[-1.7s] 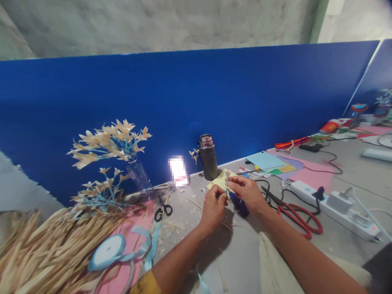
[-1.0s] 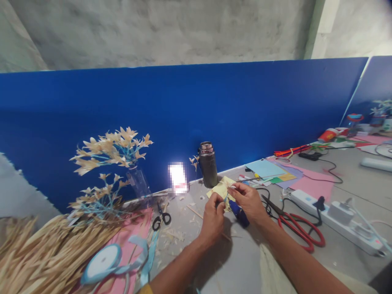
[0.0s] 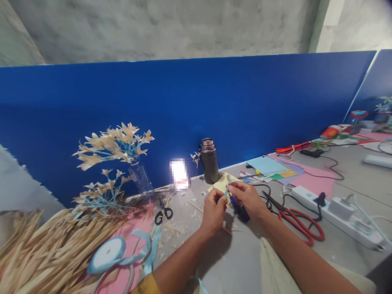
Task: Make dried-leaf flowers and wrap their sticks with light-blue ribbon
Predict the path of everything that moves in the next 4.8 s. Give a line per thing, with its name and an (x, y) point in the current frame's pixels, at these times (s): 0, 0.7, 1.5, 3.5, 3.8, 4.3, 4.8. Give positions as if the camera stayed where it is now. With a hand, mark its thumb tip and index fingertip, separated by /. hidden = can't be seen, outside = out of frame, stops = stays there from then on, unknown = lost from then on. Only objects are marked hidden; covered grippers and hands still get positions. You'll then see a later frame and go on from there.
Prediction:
dried-leaf flower with light-blue ribbon-wrapped stem: (227, 192) (231, 196) (216, 186) stops
blue hot glue gun: (241, 210) (241, 210) (244, 208) (231, 202) (232, 201) (231, 204) (237, 204)
left hand: (225, 198)/(224, 200) (233, 199)/(229, 203) (220, 193)/(215, 195) (217, 189)/(212, 189) stops
right hand: (227, 186)/(228, 190) (231, 184)/(238, 192) (259, 211)/(248, 204) (234, 210)/(234, 210) (237, 209)/(234, 209) (234, 211)/(234, 212) (243, 210)/(234, 207)

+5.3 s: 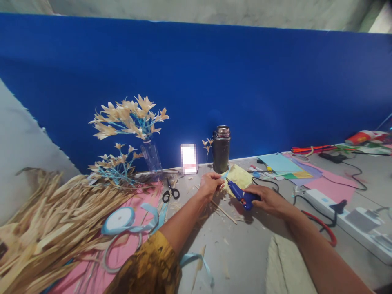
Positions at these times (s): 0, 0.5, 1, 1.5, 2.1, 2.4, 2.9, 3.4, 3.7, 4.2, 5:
dried-leaf flower with light-blue ribbon-wrapped stem: (225, 174) (225, 174) (229, 175) (245, 186) (248, 187) (250, 187) (249, 187) (249, 187) (250, 187) (248, 187) (247, 183)
blue hot glue gun: (242, 195) (242, 196) (246, 202) (253, 205) stops
left hand: (229, 179)/(221, 178) (227, 181)/(221, 178) (234, 182)/(226, 179) (247, 192)/(241, 190) (244, 192)/(242, 191) (248, 194)/(245, 195) (250, 194)/(244, 197) (251, 194)/(246, 198) (250, 195)/(246, 198) (245, 193)/(243, 196) (241, 191)/(237, 192)
right hand: (253, 203)/(239, 198) (253, 203)/(240, 199) (252, 202)/(244, 191) (247, 181)/(244, 186) (248, 180)/(254, 187) (249, 177)/(253, 186) (250, 179)/(254, 186) (250, 181)/(249, 185) (248, 181)/(256, 189) (251, 178)/(254, 185) (250, 178)/(252, 185)

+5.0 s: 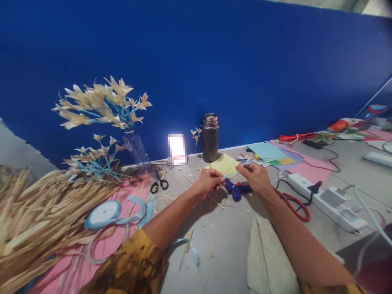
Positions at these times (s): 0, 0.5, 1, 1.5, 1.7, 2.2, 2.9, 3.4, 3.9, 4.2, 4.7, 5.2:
dried-leaf flower with light-blue ribbon-wrapped stem: (233, 171) (211, 165) (211, 164) (214, 162) (214, 162) (214, 162) (215, 162) (236, 170) (238, 168) (238, 169) (192, 138) (153, 197)
blue hot glue gun: (236, 189) (235, 189) (229, 181) (223, 183) (223, 183) (224, 183) (233, 191) stops
left hand: (227, 179)/(224, 180) (210, 170)/(206, 171) (209, 171)/(205, 170) (212, 171)/(208, 172) (212, 171)/(208, 173) (212, 172)/(208, 174) (214, 171)/(208, 172) (228, 183)/(224, 181) (229, 180)/(230, 181) (230, 181)/(230, 184) (190, 157)/(183, 159) (157, 218)/(152, 223)
right hand: (236, 166)/(238, 173) (246, 193)/(236, 183) (237, 188)/(229, 182) (231, 188)/(223, 181) (231, 188)/(223, 181) (232, 187)/(225, 183) (244, 194)/(232, 189) (235, 170)/(233, 172) (236, 165)/(241, 173) (236, 166)/(242, 175) (236, 163)/(237, 169) (207, 158)/(209, 165)

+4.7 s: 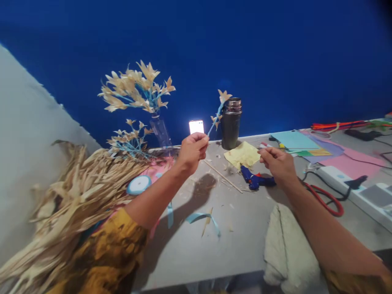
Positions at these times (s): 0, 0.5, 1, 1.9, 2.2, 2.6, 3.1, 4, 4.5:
dried-leaf flower with light-blue ribbon-wrapped stem: (215, 120) (178, 174) (196, 179) (195, 169) (208, 174) (207, 174) (209, 177) (213, 172) (208, 178)
small dried leaf strip: (208, 220) (208, 220) (208, 220) (207, 189) (205, 190) (206, 191) (201, 197) (203, 192) (202, 193)
left hand: (212, 139)/(205, 141) (182, 191)/(178, 195) (197, 196)/(192, 201) (193, 185)/(189, 188) (201, 190)/(198, 193) (202, 192)/(197, 195) (205, 197)/(200, 197) (202, 197)/(203, 202) (204, 198)/(202, 200)
right hand: (259, 149)/(258, 155) (228, 142)/(230, 149) (225, 180)/(235, 186) (209, 183)/(211, 187) (205, 186)/(206, 188) (205, 189)/(203, 191) (199, 194)/(206, 196) (203, 190)/(210, 196) (201, 195)/(210, 199)

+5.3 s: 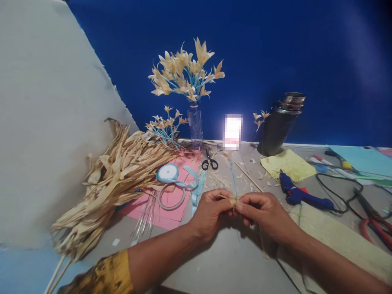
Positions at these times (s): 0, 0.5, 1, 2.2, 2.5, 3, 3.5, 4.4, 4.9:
dried-leaf flower with light-blue ribbon-wrapped stem: (233, 180) (228, 182) (228, 183) (254, 185) (259, 188) (260, 184) (255, 185) (255, 187) (250, 181)
small dried leaf strip: (233, 202) (236, 202) hidden (240, 209) (238, 214) (236, 227) stops
left hand: (239, 202)/(234, 204) (241, 205)/(233, 207) (240, 206)/(231, 209) (240, 205)/(239, 205) (241, 206)/(232, 209) (234, 196)/(237, 206) (240, 212)/(241, 217) (231, 204)/(232, 214) (247, 219)/(240, 224)
right hand: (233, 205)/(236, 217) (236, 209)/(242, 222) (236, 223)/(239, 224) (243, 193)/(247, 201) (248, 195)/(246, 197) (255, 184)/(261, 194) (250, 187)/(257, 199) (249, 187)/(254, 201) (258, 183)/(247, 192)

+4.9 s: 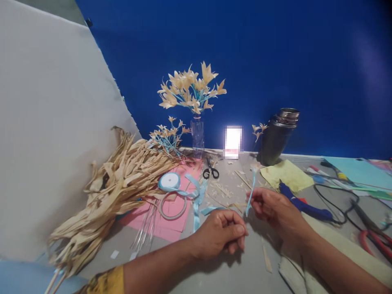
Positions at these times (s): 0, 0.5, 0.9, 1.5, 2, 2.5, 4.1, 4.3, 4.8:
dried-leaf flower with light-blue ribbon-wrapped stem: (252, 191) (258, 191) (251, 198) (255, 198) (241, 188) (203, 163) (242, 139) (228, 139) (219, 139)
left hand: (251, 229)/(243, 235) (248, 224)/(246, 235) (247, 223)/(245, 227) (247, 226)/(244, 230) (240, 223)/(240, 226) (218, 193)/(211, 190) (241, 156)/(243, 155) (231, 154)/(232, 154) (222, 151)/(220, 154)
right hand: (260, 193)/(248, 202) (254, 198)/(249, 206) (245, 208)/(240, 215) (247, 205)/(248, 216) (246, 211)/(238, 204) (240, 217)/(237, 225) (247, 218)/(246, 223) (247, 219)/(247, 225) (248, 220)/(248, 227)

